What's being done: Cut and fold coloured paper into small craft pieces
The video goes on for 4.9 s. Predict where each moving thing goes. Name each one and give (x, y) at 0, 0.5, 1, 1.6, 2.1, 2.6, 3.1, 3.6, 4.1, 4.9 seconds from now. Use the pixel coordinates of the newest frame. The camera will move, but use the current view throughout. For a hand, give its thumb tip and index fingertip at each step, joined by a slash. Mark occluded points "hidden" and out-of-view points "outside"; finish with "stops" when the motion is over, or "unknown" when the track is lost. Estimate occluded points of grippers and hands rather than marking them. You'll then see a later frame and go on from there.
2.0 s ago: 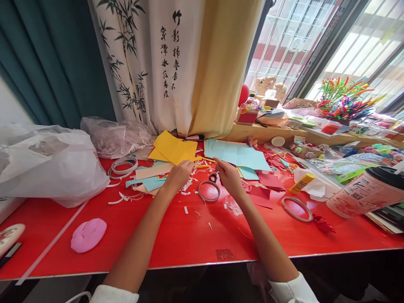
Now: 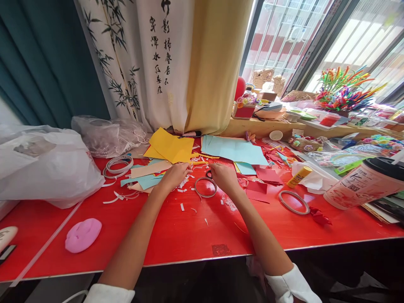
left hand: (190, 170)/(191, 171) (193, 171)/(191, 172) (193, 174)/(190, 177) (191, 175)/(193, 175) (187, 175)/(193, 176) (194, 183)/(193, 186) (192, 186)/(191, 188) (187, 190)/(186, 196) (191, 189)/(188, 192) (184, 178)/(180, 177)
right hand: (212, 168)/(210, 169) (212, 169)/(211, 172) (212, 169)/(210, 172) (212, 170)/(210, 172) (212, 171)/(209, 172) (212, 172)/(211, 176) (213, 170)/(210, 172) (213, 171)/(209, 171) (213, 174)/(212, 177) (208, 179)/(209, 182)

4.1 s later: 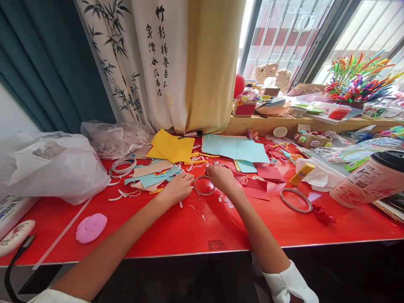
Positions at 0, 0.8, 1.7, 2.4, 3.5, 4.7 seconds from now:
thin white tape roll: (205, 185) (203, 185) (204, 153) (212, 147) (226, 168) (222, 166)
left hand: (189, 187)/(186, 190) (181, 177)/(178, 176) (204, 161)/(204, 163) (200, 163)/(201, 161) (199, 172)/(202, 164) (198, 163)/(202, 160)
right hand: (210, 172)/(210, 175) (206, 177)/(207, 180) (207, 160)/(205, 161) (206, 161)/(204, 162) (207, 166)/(204, 163) (204, 161)/(200, 156)

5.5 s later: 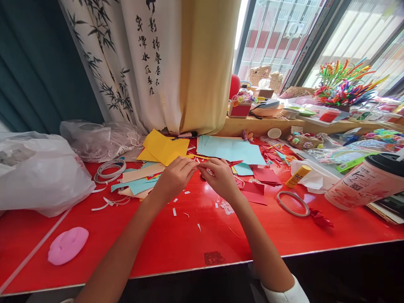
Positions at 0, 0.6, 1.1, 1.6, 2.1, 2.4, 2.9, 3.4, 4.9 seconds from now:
thin white tape roll: (235, 182) (234, 181) (234, 181) (236, 181) (236, 182) (235, 182) (202, 188) hidden (205, 191)
pointed red paper piece with yellow stem: (232, 163) (232, 164) (225, 171) hidden hidden hidden hidden hidden (197, 166)
left hand: (196, 171)/(201, 164) (193, 173)/(192, 175) (193, 175)/(192, 177) (190, 163)/(192, 161) (194, 166)/(193, 167) (190, 168)/(190, 172) (190, 173)/(192, 178) (190, 161)/(188, 163) (191, 165)/(192, 165)
right hand: (201, 167)/(197, 168) (200, 170)/(197, 172) (199, 172)/(196, 174) (200, 167)/(197, 168) (198, 170)/(194, 171) (197, 171)/(192, 174) (194, 173)/(192, 180) (202, 173)/(196, 168) (200, 169)/(203, 171)

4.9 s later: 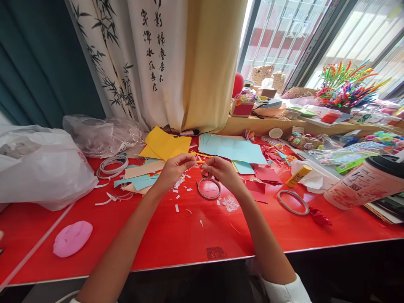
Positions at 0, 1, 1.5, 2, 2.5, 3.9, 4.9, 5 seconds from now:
right hand: (204, 166)/(207, 168) (204, 168)/(201, 156) (205, 166)/(202, 155) (202, 168)/(199, 170) (199, 171)/(199, 173) (204, 166)/(199, 166) stops

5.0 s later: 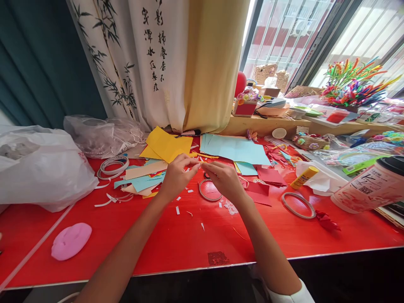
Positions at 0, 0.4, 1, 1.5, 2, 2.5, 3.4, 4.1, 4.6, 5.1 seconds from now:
pointed red paper piece with yellow stem: (202, 163) (200, 163) (198, 163) (203, 162) (208, 161) (214, 160) (219, 150) (212, 143) (198, 143) (199, 143)
small beige paper strip: hidden hidden hidden hidden hidden (195, 160) (204, 163) (206, 162) (202, 160) (202, 161)
left hand: (199, 165)/(203, 164) (191, 161)/(191, 162) (192, 161)/(198, 160) (200, 169)/(202, 167) (190, 155)/(195, 158) (191, 156)/(188, 152) (203, 167)/(201, 164) (203, 170)/(203, 169) (201, 169)/(202, 166) (200, 169)/(205, 166)
right hand: (207, 169)/(198, 167) (207, 166)/(201, 166) (208, 163)/(201, 165) (208, 163)/(201, 162) (223, 152)/(208, 163) (205, 162)/(203, 164) (210, 160)/(207, 152) (210, 161)/(208, 158) (206, 163)/(201, 161) (205, 167)/(202, 164)

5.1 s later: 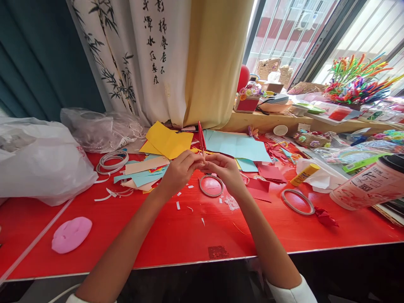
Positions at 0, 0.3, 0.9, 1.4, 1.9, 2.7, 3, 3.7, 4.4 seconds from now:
pointed red paper piece with yellow stem: (201, 138) (209, 142) (208, 140) (209, 148) (203, 139) (197, 143) (196, 142) (201, 141) (205, 148)
left hand: (202, 164)/(207, 161) (202, 166)/(209, 161) (202, 162)/(206, 157) (197, 159)/(198, 159) (202, 159)/(204, 154) (201, 161)/(200, 165) (200, 161)/(199, 163) (202, 160)/(205, 159) (205, 165)/(209, 165)

